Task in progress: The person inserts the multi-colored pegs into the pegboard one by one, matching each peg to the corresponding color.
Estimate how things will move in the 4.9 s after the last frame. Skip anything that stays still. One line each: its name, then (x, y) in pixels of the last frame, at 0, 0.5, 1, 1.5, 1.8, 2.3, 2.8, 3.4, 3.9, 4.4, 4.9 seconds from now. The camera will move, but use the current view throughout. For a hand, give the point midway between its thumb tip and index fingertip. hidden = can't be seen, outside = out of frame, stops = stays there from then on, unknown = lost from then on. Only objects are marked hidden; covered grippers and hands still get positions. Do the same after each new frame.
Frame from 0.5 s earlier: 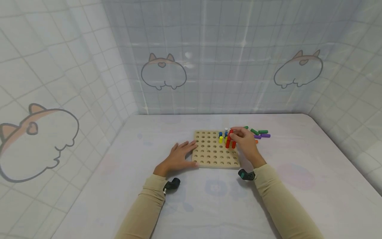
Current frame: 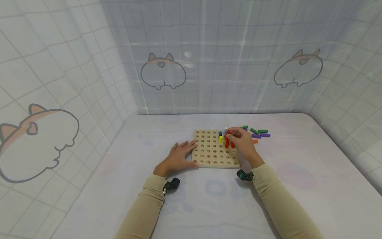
red peg: (228, 135) (225, 136) (223, 138) (222, 140) (221, 143) stops
right hand: (223, 133) (220, 134) (218, 137) (217, 139) (217, 141) (216, 142) (215, 143) (227, 135) (242, 134) (251, 135) (250, 139)

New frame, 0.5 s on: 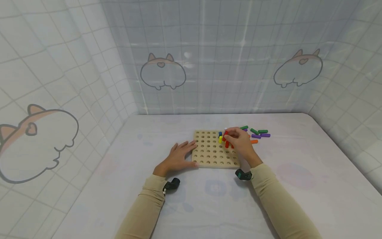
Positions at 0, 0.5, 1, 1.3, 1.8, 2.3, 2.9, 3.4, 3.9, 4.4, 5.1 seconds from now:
red peg: (225, 136) (223, 138) (222, 140) (221, 143) stops
right hand: (220, 134) (218, 137) (217, 139) (217, 141) (216, 143) (215, 143) (227, 135) (242, 134) (251, 135) (250, 139) (247, 144)

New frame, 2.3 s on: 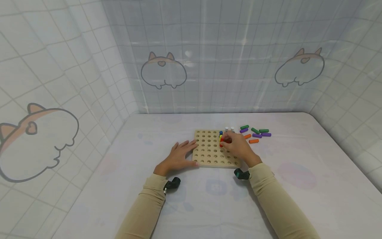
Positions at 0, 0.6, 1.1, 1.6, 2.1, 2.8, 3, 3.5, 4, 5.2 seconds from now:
orange peg: (254, 141) (254, 141) (254, 141) (254, 141) (254, 141) (252, 142) (252, 141) (251, 137) (249, 136) (238, 143)
right hand: (216, 143) (228, 135) (243, 133) (252, 134) (251, 138) (248, 144) (249, 143) (247, 139) (245, 137) (234, 144)

